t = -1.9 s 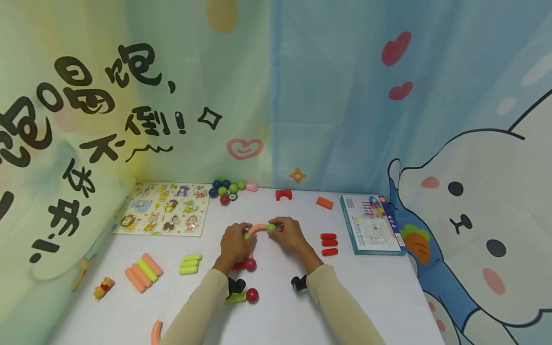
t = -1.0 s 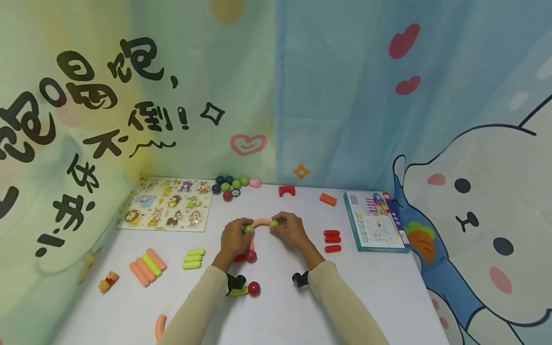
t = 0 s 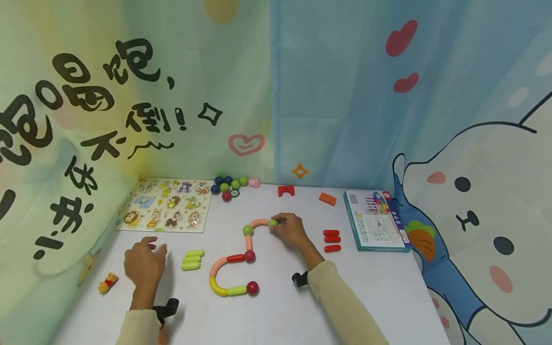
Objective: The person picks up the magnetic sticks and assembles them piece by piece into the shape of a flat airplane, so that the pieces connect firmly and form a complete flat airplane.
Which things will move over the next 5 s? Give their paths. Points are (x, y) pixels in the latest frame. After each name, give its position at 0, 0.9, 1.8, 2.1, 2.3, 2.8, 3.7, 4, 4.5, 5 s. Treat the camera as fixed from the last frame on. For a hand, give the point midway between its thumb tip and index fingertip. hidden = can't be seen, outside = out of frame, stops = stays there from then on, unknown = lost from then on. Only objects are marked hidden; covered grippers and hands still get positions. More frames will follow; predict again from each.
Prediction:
long pink magnetic stick: (187, 251) (244, 235) (274, 242) (275, 242) (275, 242) (275, 242) (275, 242) (274, 240) stops
red magnetic ball: (226, 196) (226, 196) (226, 196) (226, 196) (226, 196) (226, 196) (231, 204) (236, 213) (272, 248) (278, 255)
left hand: (172, 240) (251, 229) (278, 234) (261, 245) (259, 250) (258, 244) (239, 203) (247, 211) (280, 246) (287, 252)
right hand: (278, 222) (279, 220) (279, 222) (279, 223) (278, 223) (280, 219) (281, 220) (284, 230) stops

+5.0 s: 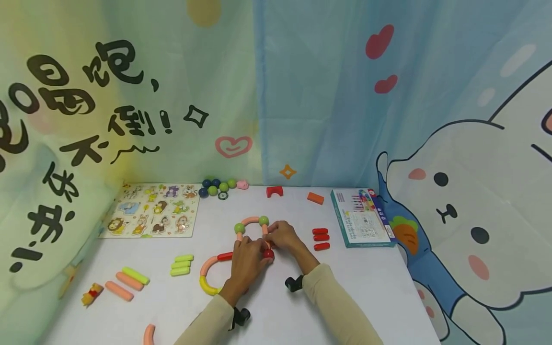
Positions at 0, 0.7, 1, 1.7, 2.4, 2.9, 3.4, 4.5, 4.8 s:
long pink magnetic stick: (266, 237) (265, 237) (266, 237) (265, 237) (262, 233) (262, 233) (263, 228) stops
red magnetic ball: (268, 255) (269, 256) (269, 256) (269, 256) (265, 252) (265, 251) (265, 245) stops
short lime magnetic stick: (184, 258) (186, 258) (186, 258) (252, 248) (254, 252) (250, 245) stops
left hand: (277, 252) (206, 246) (197, 255) (259, 247) (262, 249) (253, 272) (246, 275) (237, 275) (228, 273)

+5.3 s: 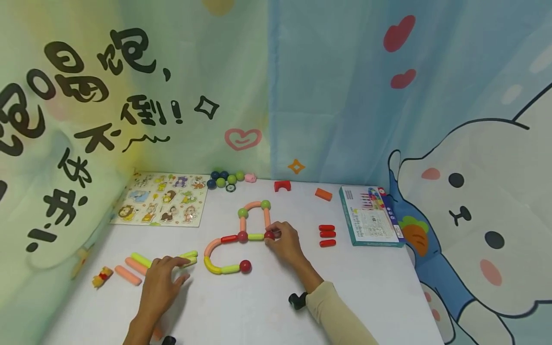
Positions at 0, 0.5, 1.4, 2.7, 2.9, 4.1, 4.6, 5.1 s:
short lime magnetic stick: (189, 255) (191, 254) (227, 288) (241, 286) stops
dark blue magnetic ball: (211, 184) (211, 184) (211, 184) (211, 184) (211, 184) (216, 214) (226, 292) (238, 302)
left hand: (199, 265) (199, 254) (237, 282) (223, 217) (222, 193) (232, 213) (241, 285) (250, 298)
right hand: (273, 233) (272, 234) (250, 266) stops

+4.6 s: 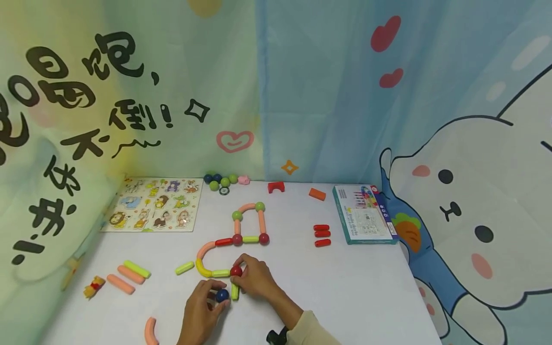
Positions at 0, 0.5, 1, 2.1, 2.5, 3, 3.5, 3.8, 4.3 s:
dark blue magnetic ball: (222, 296) (234, 305) stops
curved pink magnetic stick: (149, 332) (149, 332) (149, 332) (169, 320) (214, 305) (214, 305) (211, 311) (247, 298) (261, 309)
left hand: (237, 288) (247, 301) (246, 301) (189, 300) (224, 290) (219, 269) (220, 270) (235, 283) (253, 303)
right hand: (241, 270) (242, 270) (242, 269) (243, 269) (245, 267) (224, 300) (224, 306) (253, 297) (264, 306)

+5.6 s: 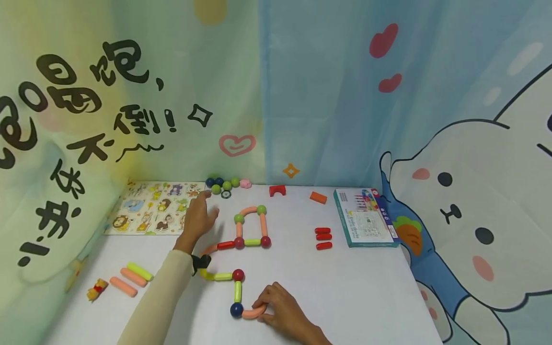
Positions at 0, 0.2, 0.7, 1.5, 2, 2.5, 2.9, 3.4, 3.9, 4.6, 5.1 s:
green magnetic ball: (216, 190) (216, 190) (217, 193) (260, 264) (260, 264) (265, 283) (267, 302) (267, 302) (268, 303) (267, 303) (266, 308)
long lime magnetic stick: (140, 271) (140, 271) (140, 271) (140, 271) (140, 271) (140, 271) (140, 271) (140, 271) (146, 265) (155, 256) (257, 272)
left hand: (223, 200) (224, 192) (228, 196) (271, 261) (265, 280) (267, 305) (267, 309) (208, 271) (154, 259) (171, 250) (264, 260)
right hand: (262, 309) (263, 310) (262, 310) (263, 306) (273, 267) (269, 279) (272, 297) (272, 299) (272, 300) (273, 300) (273, 304)

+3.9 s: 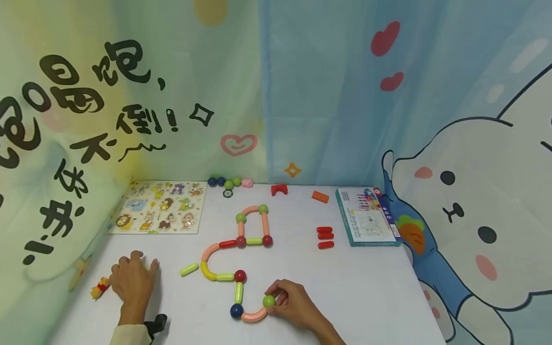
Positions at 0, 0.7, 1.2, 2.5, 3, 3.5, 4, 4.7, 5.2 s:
long lime magnetic stick: (149, 263) (157, 254) (258, 271) (265, 287) stops
green magnetic ball: (229, 185) (229, 185) (229, 185) (229, 185) (229, 185) (229, 185) (230, 185) (241, 195) (250, 201)
left hand: (157, 258) (173, 249) (266, 259) (228, 258) (206, 245) (234, 191) (238, 187) (246, 192) (261, 202)
right hand: (274, 299) (274, 299) (274, 303) (269, 293) stops

